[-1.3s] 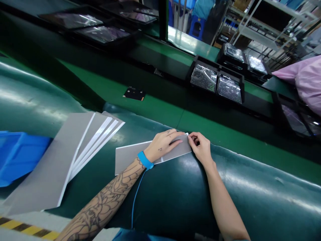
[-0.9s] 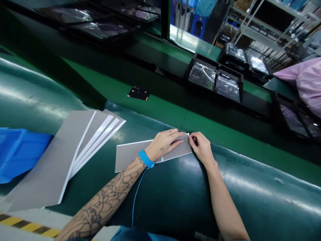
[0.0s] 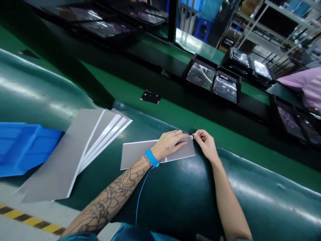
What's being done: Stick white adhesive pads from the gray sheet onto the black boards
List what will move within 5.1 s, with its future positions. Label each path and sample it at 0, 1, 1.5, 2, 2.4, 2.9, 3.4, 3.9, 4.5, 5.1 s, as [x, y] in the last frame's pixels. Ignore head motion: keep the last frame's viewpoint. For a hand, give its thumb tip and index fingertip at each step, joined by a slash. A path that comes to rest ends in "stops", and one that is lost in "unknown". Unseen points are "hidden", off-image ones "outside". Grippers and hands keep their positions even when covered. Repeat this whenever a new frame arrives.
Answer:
gray adhesive pad sheet: [158, 151] [166, 150] [166, 149] [165, 149] [165, 149] [155, 146] [152, 143] [152, 145] [160, 144] [162, 139]
small black board: [150, 98] [151, 100] [158, 102] [163, 103] [166, 104] [173, 107] [173, 107] [173, 107] [181, 111] [187, 111]
left hand: [187, 143]/[189, 136] [192, 144]/[191, 140] [192, 144]/[191, 139] [192, 143]/[191, 139] [191, 144]/[190, 139] [180, 132]/[183, 126] [175, 128]/[176, 121] [177, 129]/[177, 124] [180, 130]/[181, 124] [182, 128]/[182, 122]
right hand: [195, 134]/[194, 135] [162, 98]/[165, 98] [165, 99]/[169, 99] [169, 101]/[172, 101] [168, 101]/[175, 102] [199, 117]/[199, 119] [187, 124]/[185, 122] [188, 117]/[186, 115] [189, 112]/[187, 111] [194, 111]/[194, 109]

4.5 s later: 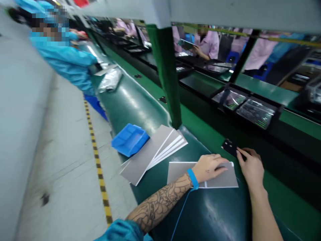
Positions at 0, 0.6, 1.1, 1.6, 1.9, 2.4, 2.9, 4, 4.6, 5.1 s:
gray adhesive pad sheet: [203, 175] [204, 170] [191, 168] [191, 171] [190, 172] [189, 175] [189, 174] stops
small black board: [230, 148] [235, 151] [274, 190] stops
left hand: [228, 170]/[229, 162] [230, 168]/[229, 160] [221, 163]/[223, 157] [219, 164]/[221, 158] [219, 166]/[220, 159] [219, 168]/[219, 160] [217, 167]/[217, 160] [219, 170]/[220, 163] stops
right hand: [239, 151]/[236, 149] [246, 153]/[245, 150] [229, 166]/[227, 162] [228, 166]/[225, 163] [227, 166]/[224, 164] [223, 166]/[221, 164] [222, 166]/[220, 165] [224, 169]/[222, 169] [225, 168]/[224, 168] [230, 168]/[228, 168]

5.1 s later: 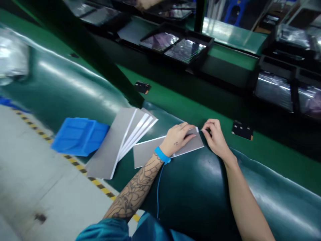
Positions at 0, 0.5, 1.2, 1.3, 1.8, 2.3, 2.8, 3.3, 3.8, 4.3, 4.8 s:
gray adhesive pad sheet: [169, 147] [179, 145] [179, 144] [179, 145] [180, 145] [181, 146] [181, 146] [180, 146] [179, 146] [172, 144] [167, 146]
small black board: [142, 88] [142, 88] [142, 88] [142, 88] [150, 91] [159, 95] [162, 96] [165, 97] [168, 99] [173, 102] [173, 102]
left hand: [196, 136]/[196, 129] [203, 137]/[199, 129] [202, 135]/[198, 132] [201, 134]/[200, 133] [204, 135]/[200, 134] [203, 133]/[201, 136] [203, 134]/[202, 136] [202, 133]/[202, 135] [203, 134]/[201, 134] [199, 129]/[200, 123] [196, 129]/[199, 124]
right hand: [205, 131]/[203, 131] [212, 123]/[213, 122] [162, 84]/[166, 84] [160, 83]/[164, 84] [161, 86]/[163, 88] [168, 90]/[168, 92] [171, 92]/[171, 94] [174, 93]/[173, 96] [174, 95]/[177, 94] [207, 118]/[209, 117] [202, 129]/[199, 126]

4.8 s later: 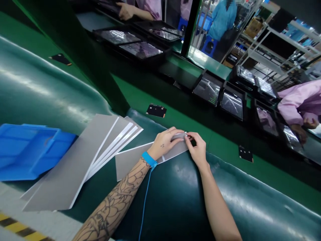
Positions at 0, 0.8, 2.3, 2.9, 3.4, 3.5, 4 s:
small black board: [156, 111] [156, 111] hidden [181, 120] [184, 122] [185, 122] [188, 128]
left hand: [182, 137]/[184, 133] [183, 140]/[185, 136] [184, 147]/[184, 138] [184, 148]/[183, 141] [184, 148]/[184, 140] [184, 148]/[185, 139] [181, 139]/[184, 127]

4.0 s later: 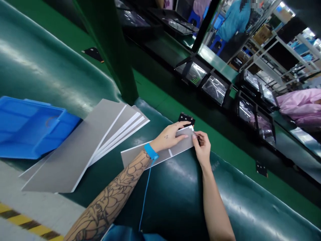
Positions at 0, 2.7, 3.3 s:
gray adhesive pad sheet: [158, 149] [153, 158] [154, 155]
left hand: [187, 136]/[191, 124] [182, 142]/[180, 137] [184, 142]/[186, 139]
right hand: [194, 137]/[195, 134] [184, 142]/[184, 141] [189, 142]/[188, 140]

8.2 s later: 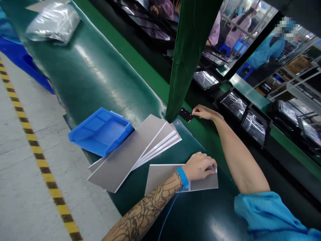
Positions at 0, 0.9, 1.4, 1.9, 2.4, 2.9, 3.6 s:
small black board: [186, 114] [188, 119] [191, 123] stops
left hand: [214, 173]/[215, 170] [214, 172]/[214, 170] [213, 171]/[214, 169] [212, 168]/[215, 163] [211, 168]/[214, 164] stops
right hand: [192, 115]/[195, 118] [193, 120]/[195, 121] [203, 118]/[204, 118] [220, 170]/[217, 167] [216, 169]/[214, 166] [216, 169]/[214, 168] [217, 169]/[215, 170]

